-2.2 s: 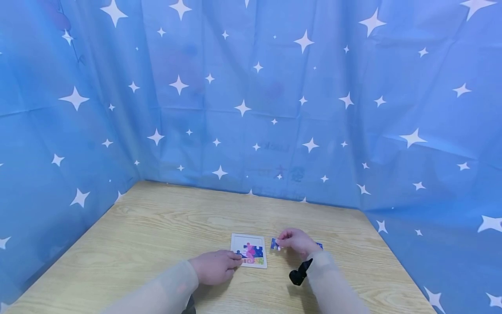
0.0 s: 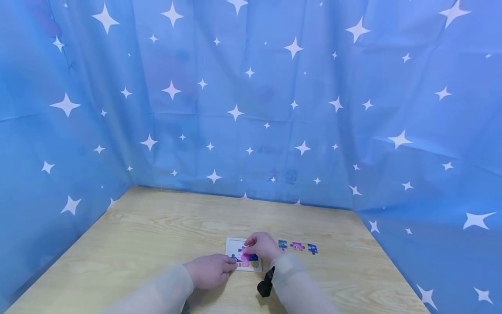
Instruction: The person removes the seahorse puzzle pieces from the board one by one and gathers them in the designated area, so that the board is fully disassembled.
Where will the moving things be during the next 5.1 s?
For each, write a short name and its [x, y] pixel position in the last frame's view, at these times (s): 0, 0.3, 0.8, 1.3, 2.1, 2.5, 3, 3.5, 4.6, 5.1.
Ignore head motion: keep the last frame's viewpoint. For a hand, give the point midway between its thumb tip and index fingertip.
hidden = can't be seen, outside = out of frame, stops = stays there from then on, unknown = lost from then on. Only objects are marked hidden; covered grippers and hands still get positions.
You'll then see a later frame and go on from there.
pink seahorse body puzzle piece: [245, 254] [245, 253] [245, 254] [244, 253] [244, 252] [243, 251] [244, 251] [245, 252] [274, 249] [298, 254]
left hand: [240, 271] [240, 271] [248, 277] stops
right hand: [251, 249] [249, 251] [250, 252] [249, 253] [250, 252] [248, 251] [249, 248] [249, 247] [281, 242] [305, 249]

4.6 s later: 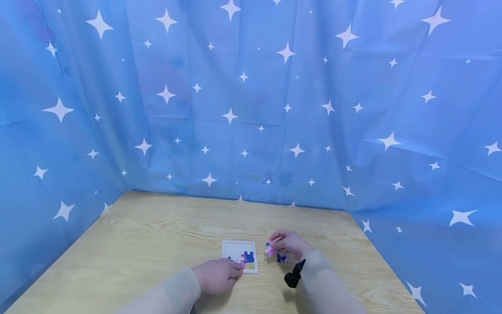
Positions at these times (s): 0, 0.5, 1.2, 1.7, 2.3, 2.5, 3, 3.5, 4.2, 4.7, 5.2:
pink seahorse body puzzle piece: [270, 249] [293, 254] [297, 259] stops
right hand: [276, 243] [300, 249] [304, 256] [303, 256] [286, 250] [270, 249] [255, 254] stops

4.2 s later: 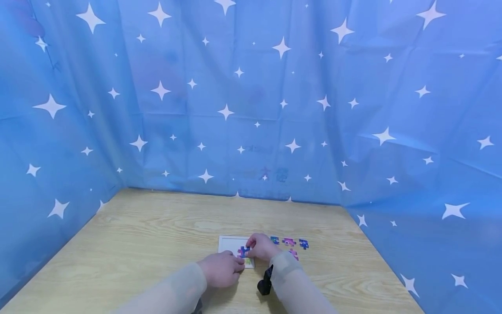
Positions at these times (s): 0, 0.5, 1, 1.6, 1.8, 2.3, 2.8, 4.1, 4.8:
dark blue and purple puzzle piece: [244, 251] [244, 252] [244, 251] [276, 247] [294, 248] [308, 256] stops
right hand: [252, 250] [253, 248] [253, 248] [287, 242] [305, 246] [317, 255] [316, 255] [286, 244] [253, 256]

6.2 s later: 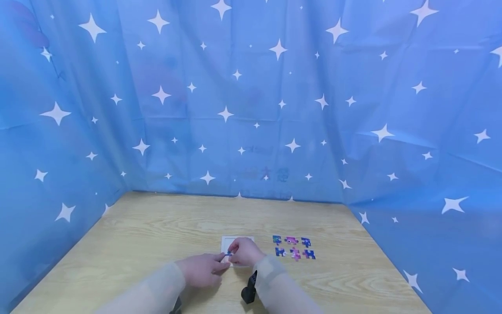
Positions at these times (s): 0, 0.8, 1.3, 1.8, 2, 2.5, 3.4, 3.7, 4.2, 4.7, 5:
peach and blue corner puzzle piece: [227, 258] [226, 258] [227, 258] [228, 257] [229, 255] [243, 248] [283, 264] stops
right hand: [235, 257] [235, 255] [234, 253] [235, 252] [236, 250] [251, 243] [290, 260] [290, 262] [286, 260] [250, 253] [243, 255]

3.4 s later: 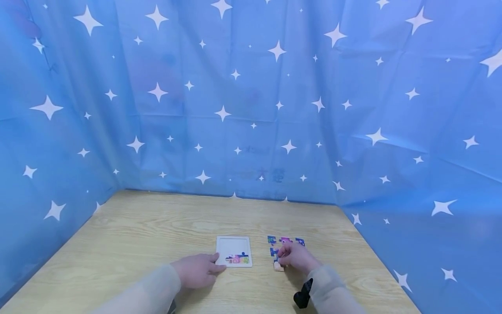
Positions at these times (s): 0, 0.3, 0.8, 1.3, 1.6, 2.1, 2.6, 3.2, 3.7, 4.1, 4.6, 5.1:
pink and blue edge puzzle piece: [235, 259] [235, 259] [235, 259] [235, 259] [235, 259] [233, 260] [232, 259] [232, 259] [232, 259] [233, 258] [236, 255] [263, 254]
right hand: [285, 260] [285, 262] [281, 260] [246, 253] [238, 255] [239, 259] [238, 260] [238, 259] [239, 257] [239, 256] [243, 252] [271, 251]

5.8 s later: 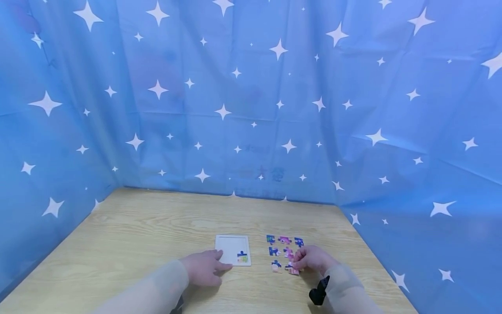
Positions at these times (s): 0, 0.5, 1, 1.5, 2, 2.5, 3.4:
yellow-green and blue corner puzzle piece: [243, 257] [243, 257] [243, 257] [243, 257] [243, 257] [244, 256] [296, 257]
right hand: [301, 267] [300, 266] [278, 255] [249, 254] [248, 256] [249, 253] [301, 252]

